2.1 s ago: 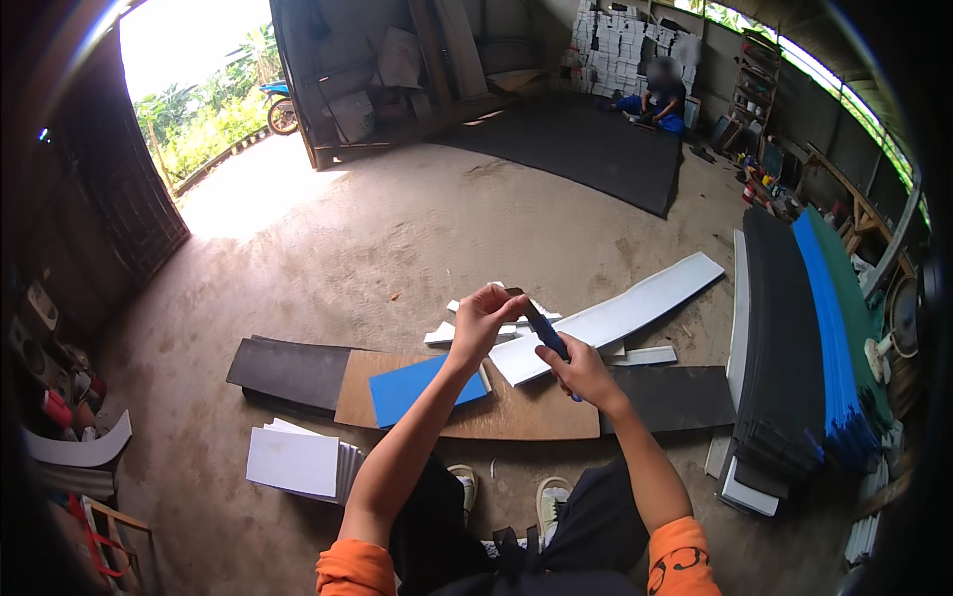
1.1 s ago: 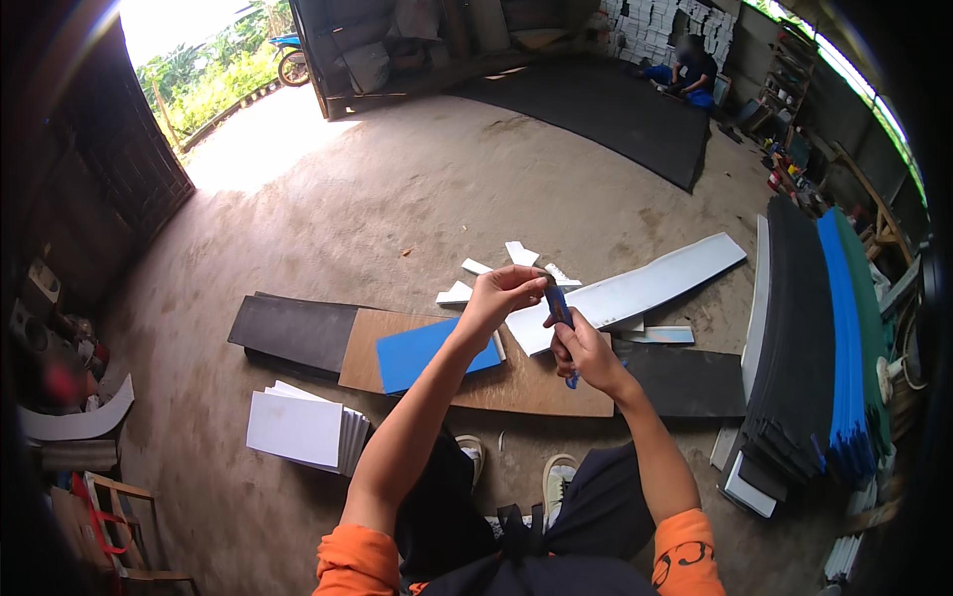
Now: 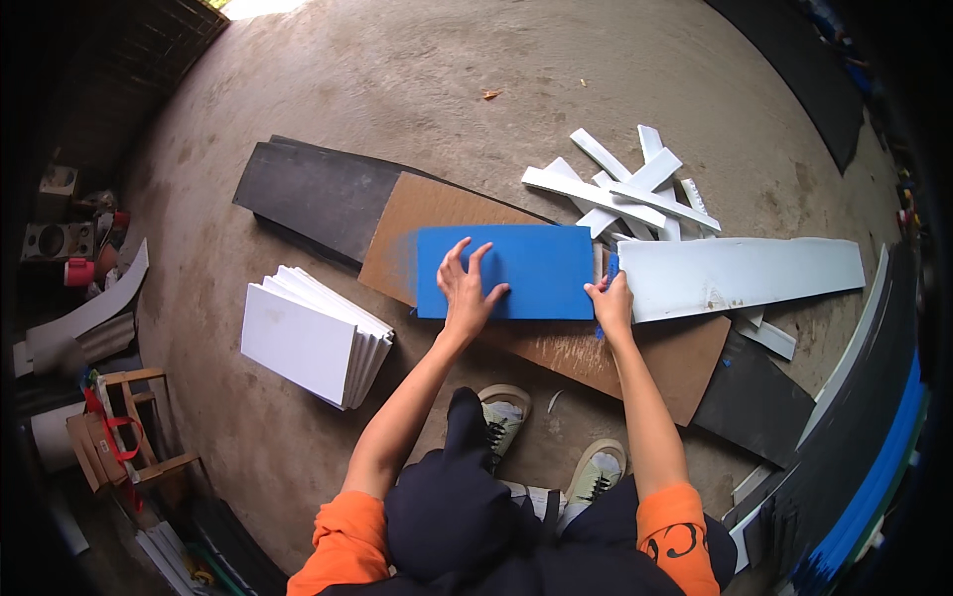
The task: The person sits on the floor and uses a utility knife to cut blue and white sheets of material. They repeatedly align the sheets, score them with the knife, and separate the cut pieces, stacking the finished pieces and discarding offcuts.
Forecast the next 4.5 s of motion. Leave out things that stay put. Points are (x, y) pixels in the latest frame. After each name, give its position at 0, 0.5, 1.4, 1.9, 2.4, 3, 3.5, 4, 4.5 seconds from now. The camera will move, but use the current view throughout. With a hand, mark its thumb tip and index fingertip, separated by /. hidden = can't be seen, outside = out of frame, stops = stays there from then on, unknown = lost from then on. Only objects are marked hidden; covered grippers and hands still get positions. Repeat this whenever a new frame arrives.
blue utility knife: (610, 273) (623, 272) (615, 272) (599, 262) (594, 258) (598, 269) (586, 293) (593, 305) (588, 252)
left hand: (496, 291)/(478, 251) (451, 295)/(426, 246) (499, 289)/(489, 237) (566, 321)/(571, 243) (567, 317)/(574, 242) (568, 318)/(573, 243) (566, 318)/(571, 242) (565, 317)/(568, 240) (568, 310)/(572, 243)
right hand: (584, 287)/(603, 283) (599, 286)/(615, 285) (586, 285)/(607, 284) (596, 270)/(605, 276) (586, 279)/(595, 276) (597, 284)/(605, 284) (584, 303)/(593, 299) (594, 310)/(602, 312) (589, 264)/(594, 263)

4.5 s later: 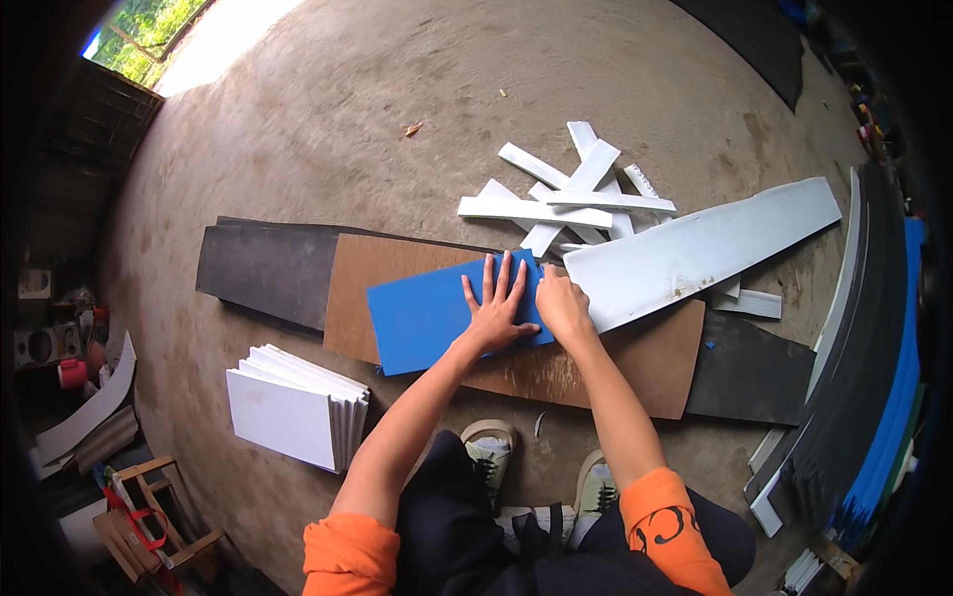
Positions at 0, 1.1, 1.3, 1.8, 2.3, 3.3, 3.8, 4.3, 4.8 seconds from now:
blue utility knife: (542, 270) (568, 346) (572, 302) (575, 288) (750, 307) (624, 390) (595, 374) (595, 360) (584, 361)
blue rectangular sheet: (453, 311) (453, 311) (453, 311) (453, 311) (388, 293) stops
white rectangular foam panel: (546, 289) (546, 289) (546, 289) (544, 281) (624, 331) (469, 389) stops
left hand: (535, 332)/(524, 265) (534, 322)/(521, 257) (532, 306)/(515, 257) (543, 311)/(508, 251) (517, 256)/(491, 197) (555, 357)/(568, 335) (572, 352)/(579, 332) (572, 354)/(575, 343) (565, 355)/(571, 341)
right hand: (545, 282)/(551, 280) (566, 349)/(575, 346) (566, 312)/(576, 307) (549, 291)/(563, 282) (704, 300)/(724, 290) (611, 395)/(618, 387) (594, 374)/(591, 379) (591, 365)/(587, 380) (583, 366)/(578, 377)

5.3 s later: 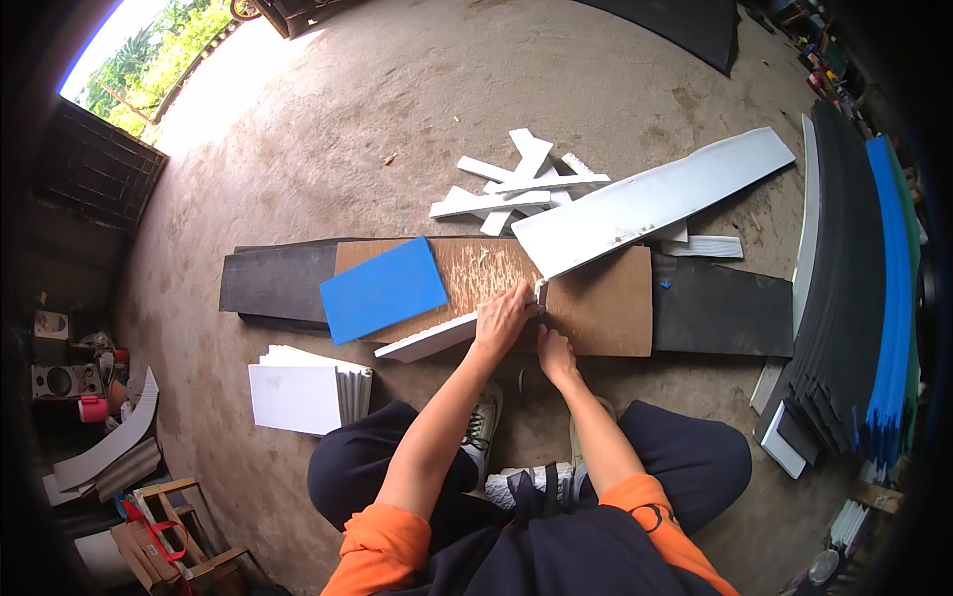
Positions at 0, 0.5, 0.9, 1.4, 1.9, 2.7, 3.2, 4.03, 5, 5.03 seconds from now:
blue utility knife: (542, 319) (572, 332) (690, 189) (603, 194) (527, 237) (512, 259) stops
blue rectangular sheet: (384, 291) (384, 291) (384, 291) (384, 291) (401, 289) (318, 247) (390, 233) (454, 284) (438, 289) (438, 289)
white rectangular foam panel: (442, 335) (442, 310) (465, 227) (516, 234) (486, 258) (455, 278) (456, 302) hidden (483, 281) (483, 281)
left hand: (525, 304)/(526, 289) (504, 277)/(494, 267) (421, 204)/(407, 186) (389, 190)/(391, 183) (376, 318)/(366, 347) (315, 288)/(304, 297) (380, 296)/(389, 283) (431, 307)/(419, 294) (419, 307)/(406, 292) (420, 307)/(406, 291)
right hand: (543, 324)/(549, 338) (575, 326)/(580, 337) (672, 187)/(671, 214) (575, 225)/(593, 215) (517, 254)/(523, 250) (506, 274)/(519, 268) (450, 260)/(463, 246) (478, 270)/(476, 255) (487, 288)/(487, 275) (487, 288)/(487, 275)

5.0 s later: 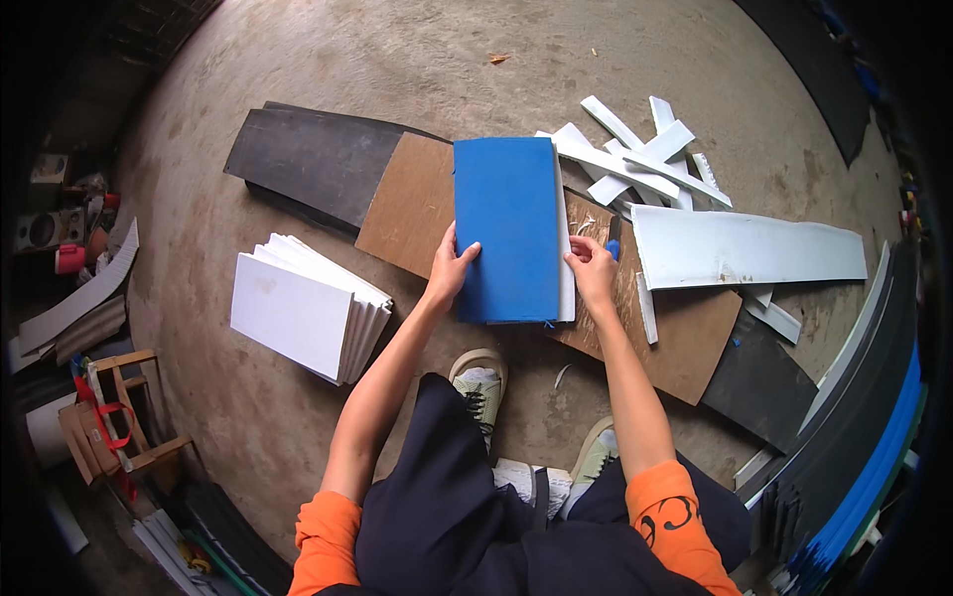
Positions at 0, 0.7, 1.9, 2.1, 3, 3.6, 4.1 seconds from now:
blue utility knife: (614, 249) (614, 249) (614, 249) (614, 249) (609, 244) (556, 150) (567, 296)
white rectangular foam panel: (566, 246) (568, 249) (570, 241) (568, 236) (559, 213) stops
left hand: (479, 245)/(466, 218) (481, 244)/(463, 209) (483, 248)/(461, 217) (481, 247)/(460, 217) (532, 282)/(531, 191) unknown
right hand: (565, 254)/(571, 239) (563, 248)/(569, 235) (563, 248)/(569, 236) (563, 247)/(569, 236) (600, 254)/(620, 238) (554, 161)/(567, 166) (564, 300)/(575, 304)

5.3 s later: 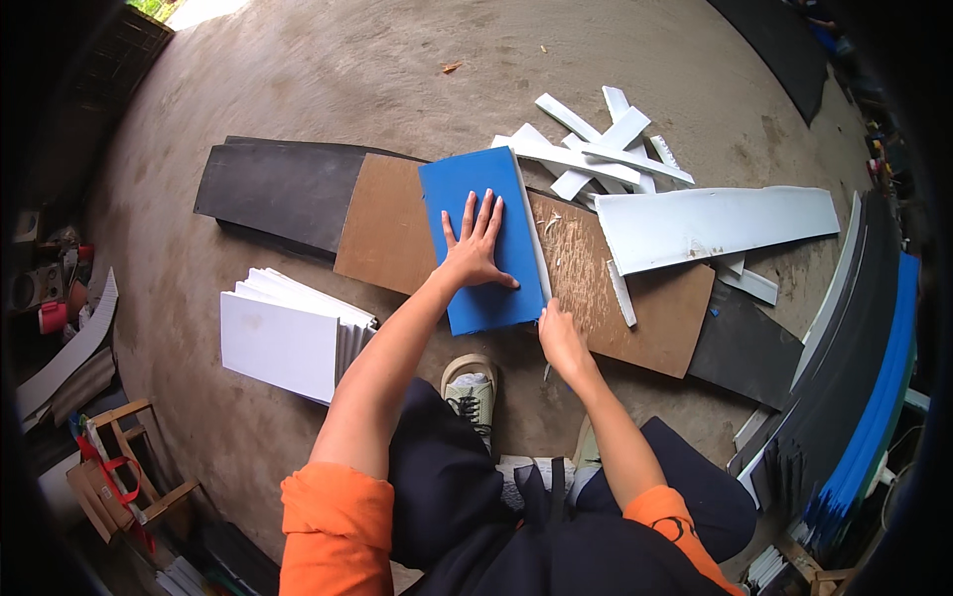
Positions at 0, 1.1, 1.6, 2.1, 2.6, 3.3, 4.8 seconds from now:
blue utility knife: (546, 307) (538, 253) (541, 195) (522, 161) (554, 343) (519, 161) (633, 248)
blue rectangular sheet: (482, 240) (482, 240) (482, 240) (482, 240) (482, 240) (482, 240) (410, 227)
white rectangular foam panel: (536, 238) (536, 238) (536, 238) (536, 238) (536, 238) (536, 238) (567, 222)
right hand: (543, 313)/(555, 314) (534, 259)/(544, 262) (542, 211)/(553, 214) (519, 167)/(530, 169) (555, 354)/(566, 355) (517, 170)/(525, 172) (606, 247)/(622, 243)

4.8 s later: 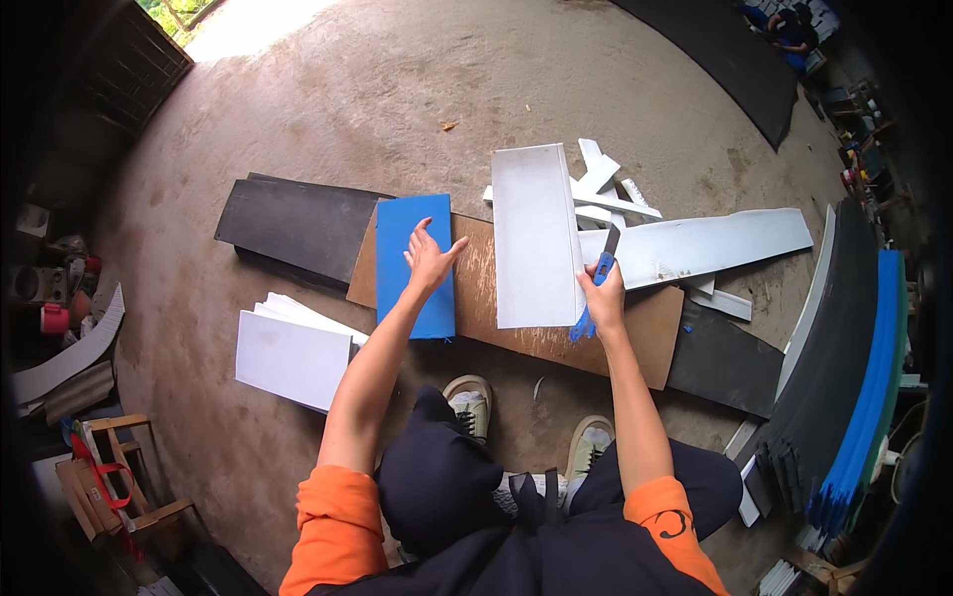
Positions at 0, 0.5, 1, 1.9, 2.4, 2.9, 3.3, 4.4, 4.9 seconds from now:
blue utility knife: (602, 273) (639, 306) (625, 323) (582, 293) (577, 296) (573, 276) (572, 282) (570, 296) (569, 295)
blue rectangular sheet: (414, 261) (418, 282) stops
white rectangular foam panel: (536, 238) (564, 266) (525, 314) (537, 339) (533, 341) stops
left hand: (469, 245)/(433, 220) (531, 185)/(509, 157) (524, 259)/(516, 220) (558, 264)/(549, 246) (556, 262)/(548, 248) (549, 270)/(541, 254) (544, 269)/(539, 257) (545, 289)/(547, 268) (538, 284)/(541, 266)
right hand: (578, 272)/(592, 269) (636, 291)/(645, 281) (629, 306)/(627, 295) (579, 315)/(593, 306) (573, 317)/(588, 305) (569, 298)/(583, 286) (567, 306)/(581, 299) (568, 318)/(581, 312) (569, 322)/(581, 313)

